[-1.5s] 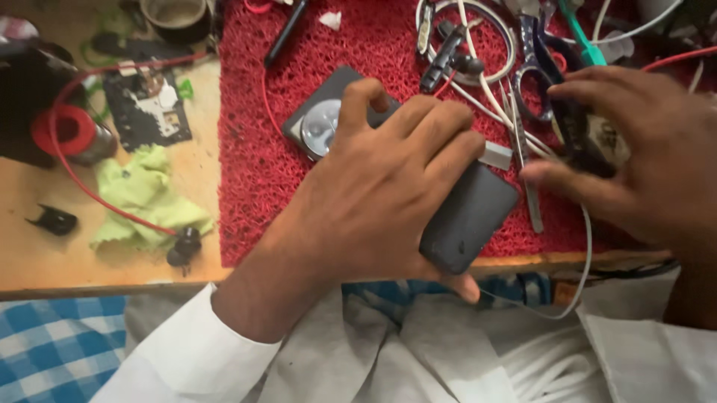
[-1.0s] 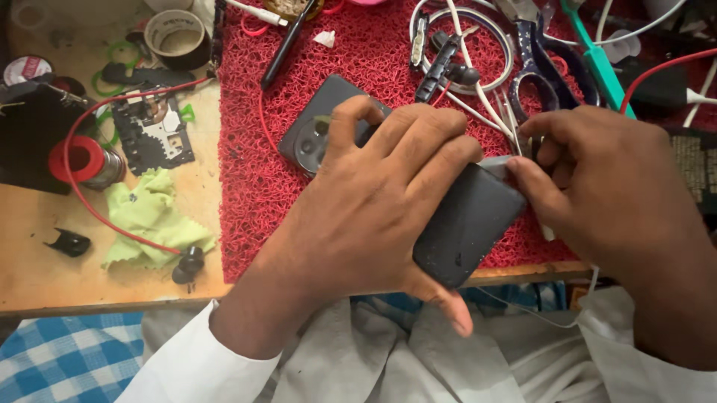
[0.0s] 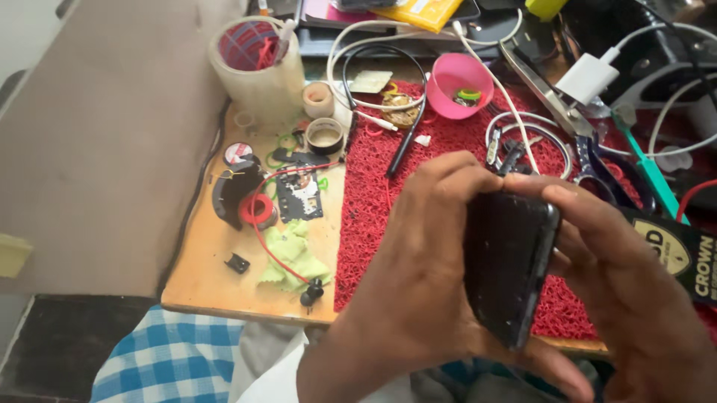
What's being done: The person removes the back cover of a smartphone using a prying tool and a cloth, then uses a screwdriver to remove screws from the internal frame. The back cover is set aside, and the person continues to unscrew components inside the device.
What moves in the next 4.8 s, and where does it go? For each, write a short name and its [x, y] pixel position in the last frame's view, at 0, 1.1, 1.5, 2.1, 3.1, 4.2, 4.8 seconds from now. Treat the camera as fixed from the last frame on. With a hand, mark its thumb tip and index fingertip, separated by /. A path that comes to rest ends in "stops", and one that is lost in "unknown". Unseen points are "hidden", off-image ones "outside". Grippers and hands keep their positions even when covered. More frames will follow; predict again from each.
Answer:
black smartphone: [502, 260] [558, 311] [567, 304] [487, 229] [498, 239] [506, 296] [490, 304]
black ESD screen-protector card: [670, 255] hidden hidden [676, 245] [669, 275] stops
small flat metal prying blade: [541, 238] [541, 238] [541, 238] [541, 238] hidden [580, 320] [565, 347]
left hand: [551, 343]/[485, 184] [554, 369]/[537, 233] [573, 370]/[556, 223] [526, 290]/[465, 176] [548, 290]/[456, 186] [539, 332]/[477, 256] [478, 289]/[454, 266]
right hand: [515, 387]/[560, 192] [562, 385]/[625, 235] [583, 392]/[645, 227] [689, 228]/[684, 218] [576, 271]/[568, 235] [576, 328]/[571, 307] [553, 358]/[557, 334]

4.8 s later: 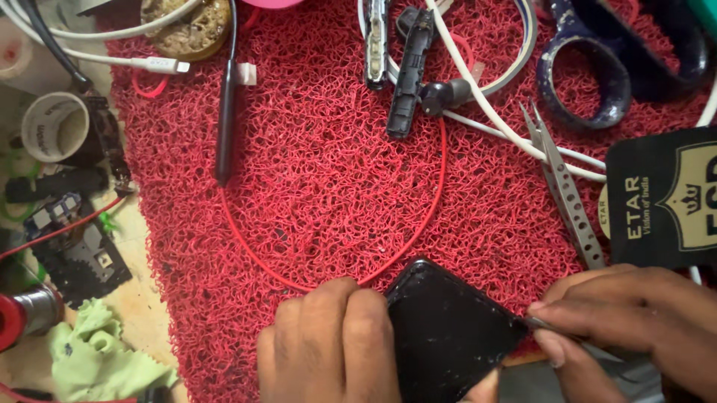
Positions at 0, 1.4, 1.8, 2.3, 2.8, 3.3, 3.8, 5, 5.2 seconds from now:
black smartphone: [431, 338] [417, 349] [421, 338] [431, 342] [441, 332] [442, 327] [451, 313] [446, 324] [439, 321]
small flat metal prying blade: [555, 331] hidden [508, 309] [532, 323] [556, 353] [560, 367] [597, 355] [569, 370] [560, 378]
left hand: [413, 311]/[368, 292] [483, 354]/[367, 287] [476, 351]/[374, 286] [485, 359]/[383, 276] [482, 391]/[441, 259] [480, 387]/[452, 257] [492, 373]/[454, 245] [479, 383]/[481, 242] [473, 380]/[474, 244]
right hand: [541, 339]/[542, 314] [517, 342]/[511, 307] [534, 313]/[513, 306] [546, 316]/[512, 303] [559, 326]/[544, 307] [566, 343]/[549, 322] [599, 343]/[567, 294] [569, 340]/[561, 323] [557, 344]/[557, 336]

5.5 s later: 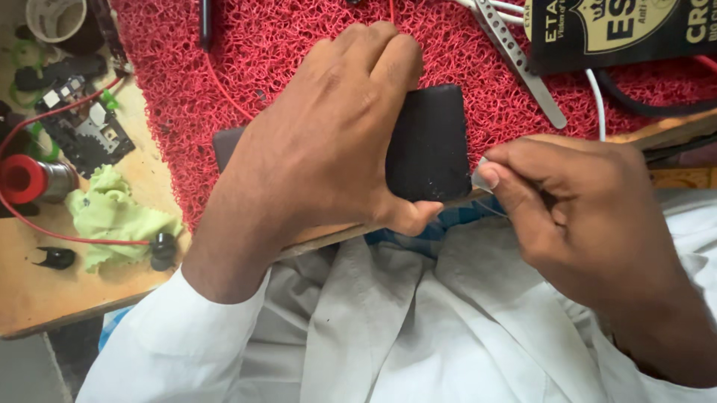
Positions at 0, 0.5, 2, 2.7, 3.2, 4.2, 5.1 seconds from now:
black smartphone: [392, 150] [392, 144] [386, 145] [330, 138] stops
black ESD screen-protector card: [627, 28] [627, 28] [627, 28] outside [651, 15] [523, 130] [519, 165]
small flat metal prying blade: [483, 176] [483, 176] [475, 194] outside stops
left hand: [420, 213]/[408, 74] [426, 205]/[411, 64] [414, 200]/[405, 72] [430, 193]/[384, 58] [413, 190]/[382, 69] [417, 188]/[379, 67] [416, 195]/[392, 48]
right hand: [486, 174]/[484, 169] [481, 166]/[488, 184] [474, 175]/[475, 175] outside [702, 0]/outside [465, 153]/[481, 80] [466, 174]/[478, 112]

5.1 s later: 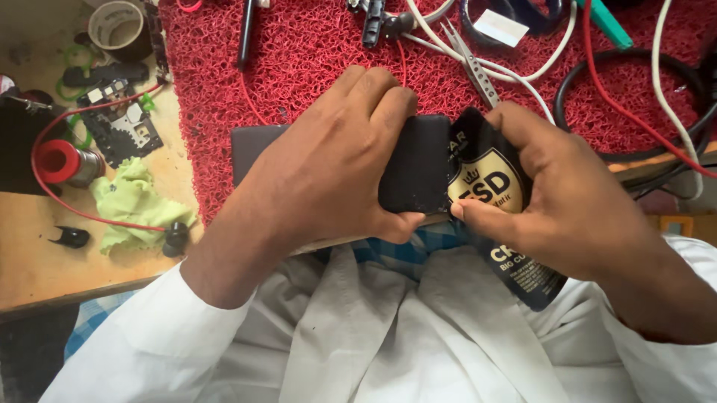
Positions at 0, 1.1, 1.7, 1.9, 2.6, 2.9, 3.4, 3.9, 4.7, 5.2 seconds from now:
black smartphone: [345, 170] [342, 172] [341, 170] [343, 169] [345, 128] [344, 155] [319, 179] [212, 20] [317, 48] [403, 63]
black ESD screen-protector card: [502, 207] [490, 222] [492, 218] [501, 213] [540, 32] stops
left hand: [412, 222]/[402, 102] [410, 223]/[399, 108] [411, 216]/[396, 111] [412, 216]/[399, 108] [407, 195]/[409, 76] [407, 219]/[408, 133] [404, 208]/[248, 84] [300, 56]/outside outside [228, 106]/[230, 28]
right hand: [456, 209]/[468, 159] [451, 216]/[468, 160] [462, 212]/[468, 163] [468, 209]/[472, 167] outside [631, 119]/[607, 130] [651, 70]/[638, 58] unknown

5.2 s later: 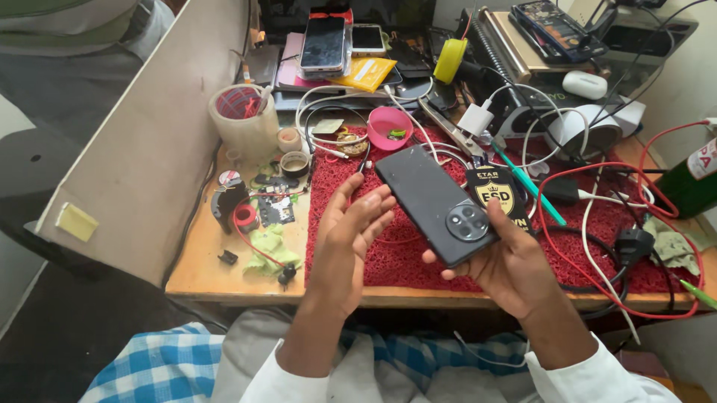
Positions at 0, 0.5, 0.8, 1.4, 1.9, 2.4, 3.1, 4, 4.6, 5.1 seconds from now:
black smartphone: [437, 205] [448, 229] [458, 242] [440, 216] [434, 209] [431, 212] [424, 208] [443, 187] [452, 190] [465, 191]
black ESD screen-protector card: [501, 207] [501, 207] [501, 207] [501, 207] [501, 207] [501, 207] [502, 197] [599, 181] [604, 183] [624, 173]
left hand: [366, 200]/[362, 176] [412, 264]/[411, 179] [415, 273]/[456, 194] [438, 241]/[429, 164] [447, 226]/[417, 181] [437, 235]/[415, 173] [433, 228]/[403, 162] [454, 230]/[417, 157] [461, 235]/[423, 164] [474, 234]/[425, 158]
right hand: [498, 199]/[443, 208] [511, 190]/[458, 219] [508, 189]/[464, 217] [534, 206]/[524, 219] [446, 265]/[448, 202] [441, 270]/[442, 196] [476, 216]/[504, 188] [577, 218]/[611, 199] [579, 222]/[626, 213] [512, 199]/[525, 198]

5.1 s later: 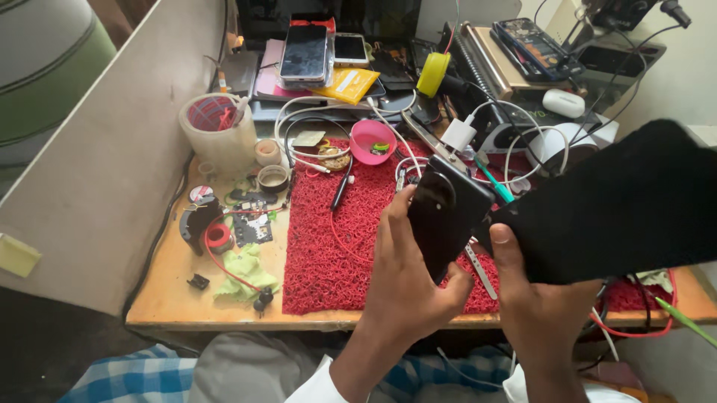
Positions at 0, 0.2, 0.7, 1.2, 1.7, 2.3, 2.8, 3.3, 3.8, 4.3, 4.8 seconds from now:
black smartphone: [448, 218] [454, 213] [466, 226] [474, 232] [460, 230] [441, 234] [391, 244] [434, 343] [423, 361] [442, 385] [443, 376]
black ESD screen-protector card: [611, 207] [612, 210] [632, 247] [634, 271] [636, 225] [627, 167] [450, 123] [511, 211] [500, 260] [522, 293] [531, 299]
green spray bottle with white nozzle: [660, 198] [660, 198] [660, 198] [660, 198] [660, 198] [669, 185] [673, 180] [681, 177] outside outside outside
left hand: [458, 262]/[407, 183] [478, 242]/[407, 151] [492, 245]/[455, 160] [503, 263]/[478, 178] [492, 249]/[502, 188] [476, 243]/[504, 195] [428, 221]/[414, 172] [469, 313]/[449, 250] [455, 350]/[435, 279] [475, 388]/[452, 310] [482, 396]/[455, 319]
right hand: [497, 228]/[510, 227] [498, 227]/[512, 225] [507, 232]/[558, 214] [524, 231]/[596, 215] [534, 233]/[574, 220] [517, 214]/[535, 202] [654, 147]/outside [670, 154]/outside outside outside/[546, 391] outside/[516, 356]

